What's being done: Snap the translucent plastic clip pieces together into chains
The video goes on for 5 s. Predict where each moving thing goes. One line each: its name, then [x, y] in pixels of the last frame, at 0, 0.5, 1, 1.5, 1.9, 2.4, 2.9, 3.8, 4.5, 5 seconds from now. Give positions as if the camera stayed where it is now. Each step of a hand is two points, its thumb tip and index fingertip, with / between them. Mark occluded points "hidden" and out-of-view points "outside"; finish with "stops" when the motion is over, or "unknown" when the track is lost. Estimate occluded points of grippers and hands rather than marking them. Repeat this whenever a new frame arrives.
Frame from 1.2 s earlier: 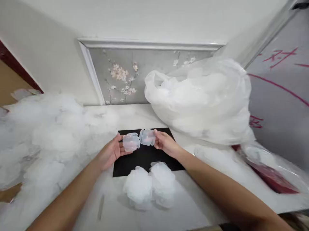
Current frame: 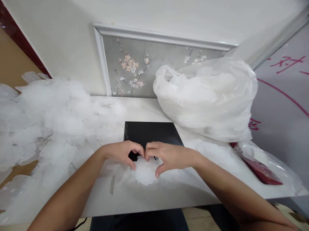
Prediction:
translucent plastic clip piece: [145, 166] [145, 147] [145, 146] hidden hidden hidden hidden hidden hidden hidden
small bunch of translucent clip pieces: hidden hidden hidden [110, 109] [105, 114] [130, 117] [145, 118] [146, 116] stops
translucent plastic clip piece: hidden hidden hidden hidden hidden [122, 126] [127, 127] [136, 134] [141, 135] [139, 136]
left hand: [137, 172]/[148, 162] [143, 142]/[141, 144] [142, 133]/[138, 142] [107, 149]/[113, 133] [99, 137]/[108, 133] [122, 129]/[124, 119] [126, 130]/[128, 123] [140, 132]/[137, 131] [137, 133]/[140, 130] [136, 131]/[140, 125]
right hand: [152, 176]/[146, 163] [146, 140]/[148, 145] [145, 137]/[150, 145] [138, 131]/[135, 130] [110, 120]/[105, 110] [137, 121]/[131, 117] [152, 129]/[148, 127] [157, 126]/[154, 129] [165, 117]/[155, 123] [166, 121]/[154, 123]

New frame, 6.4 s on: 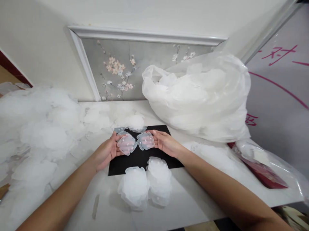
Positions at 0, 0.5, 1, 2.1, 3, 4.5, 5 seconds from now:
translucent plastic clip piece: [127, 144] [133, 158] hidden hidden hidden hidden hidden
translucent plastic clip piece: [146, 141] [153, 148] hidden hidden hidden hidden hidden
translucent plastic clip piece: [124, 136] [124, 136] [124, 137] [128, 144] [127, 143] [123, 142] [129, 147]
translucent plastic clip piece: hidden hidden hidden [146, 139] [146, 138] [147, 138] [143, 149]
left hand: [116, 129]/[129, 135] [134, 159]/[139, 147] [126, 145]/[128, 147] [125, 141]/[127, 132] [122, 148]/[130, 134] [121, 134]/[125, 132] [133, 143]/[136, 145]
right hand: [151, 130]/[146, 133] [150, 143]/[150, 141] [145, 141]/[141, 139] [148, 138]/[149, 135] [150, 138]/[146, 138] [150, 134]/[148, 134] [140, 143]/[140, 144]

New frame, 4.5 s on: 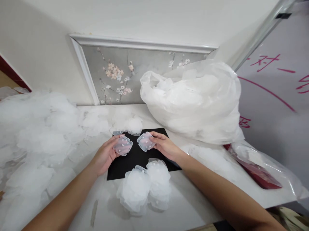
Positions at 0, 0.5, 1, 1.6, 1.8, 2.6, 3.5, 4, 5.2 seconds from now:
translucent plastic clip piece: [123, 146] [129, 151] [129, 152] [127, 153] [125, 151] [132, 176] hidden hidden hidden
translucent plastic clip piece: [146, 142] [142, 152] [141, 155] [141, 154] [144, 150] hidden hidden hidden hidden
translucent plastic clip piece: hidden hidden hidden hidden hidden hidden [121, 136] [125, 143] [126, 147]
left hand: [120, 138]/[124, 135] [133, 147]/[135, 149] [133, 149]/[134, 153] [130, 149]/[129, 152] [126, 141]/[125, 145] [143, 174]/[141, 180] [125, 133]/[122, 134] [122, 146]/[123, 133] [124, 155]/[130, 139]
right hand: [149, 137]/[147, 137] [140, 146]/[139, 148] [137, 149]/[137, 151] [137, 148]/[138, 149] [141, 142]/[141, 145] [141, 136]/[139, 134] [147, 140]/[144, 136] [149, 137]/[147, 136] [147, 144]/[144, 141]

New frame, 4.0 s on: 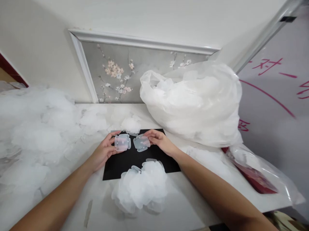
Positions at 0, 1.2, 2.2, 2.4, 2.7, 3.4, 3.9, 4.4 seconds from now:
translucent plastic clip piece: [122, 142] [123, 147] [122, 146] [134, 168] hidden hidden hidden hidden
translucent plastic clip piece: [141, 143] [140, 144] [142, 142] [151, 165] hidden hidden hidden hidden
left hand: [119, 146]/[120, 133] [121, 155]/[127, 139] [121, 141]/[124, 137] [135, 172]/[141, 160] [125, 145]/[129, 142] [120, 140]/[118, 143] [121, 147]/[125, 135] [119, 150]/[125, 135]
right hand: [147, 138]/[145, 136] [144, 144]/[141, 142] [147, 137]/[146, 135] [149, 168]/[149, 162] [140, 144]/[141, 143] [139, 139]/[141, 139] [147, 140]/[144, 130] [152, 145]/[142, 130]

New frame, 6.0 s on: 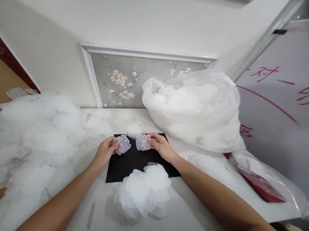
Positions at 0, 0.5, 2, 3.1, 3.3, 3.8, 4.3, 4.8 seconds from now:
translucent plastic clip piece: hidden hidden [126, 134] [126, 148] [124, 148] [124, 148] [125, 149] [126, 150]
translucent plastic clip piece: hidden hidden [137, 135] [139, 147] [141, 145] [142, 148] stops
left hand: [122, 139]/[120, 143] [123, 140]/[127, 143] [128, 137]/[131, 136] [127, 152]/[127, 140] [126, 148]/[125, 140] [122, 151]/[122, 137] [119, 155]/[127, 139] [124, 151]/[128, 150]
right hand: [148, 139]/[147, 139] [148, 140]/[147, 139] [142, 145]/[140, 142] [145, 150]/[147, 153] [150, 147]/[147, 148] [151, 148]/[142, 140] [150, 149]/[141, 141] [145, 148]/[144, 149]

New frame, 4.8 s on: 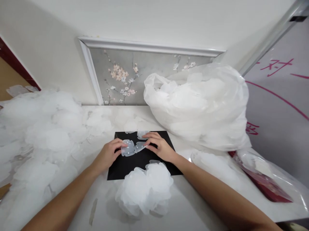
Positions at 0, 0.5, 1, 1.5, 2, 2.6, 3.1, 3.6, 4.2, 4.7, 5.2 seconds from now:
translucent plastic clip piece: [141, 146] [143, 143] [144, 144] [152, 144] hidden hidden hidden hidden hidden hidden hidden
translucent plastic clip piece: hidden hidden hidden hidden hidden hidden [128, 149] [128, 146] [121, 146] stops
translucent plastic clip piece: hidden hidden hidden hidden [143, 134] [141, 135] [144, 142] stops
left hand: [124, 149]/[129, 148] [122, 139]/[123, 139] [118, 136]/[124, 138] [126, 147]/[137, 144] [131, 148]/[136, 150] [125, 135]/[128, 138] [126, 157]/[128, 139] [126, 150]/[124, 154] [117, 137]/[119, 140] [116, 137]/[121, 140] [114, 137]/[121, 140]
right hand: [146, 146]/[145, 147] [148, 140]/[146, 138] [149, 139]/[147, 137] [156, 143]/[153, 142] [148, 139]/[144, 134] [147, 138]/[146, 139] [146, 148]/[142, 136] [148, 142]/[147, 142] [145, 143]/[140, 132] [145, 143]/[140, 133] [144, 140]/[145, 140]

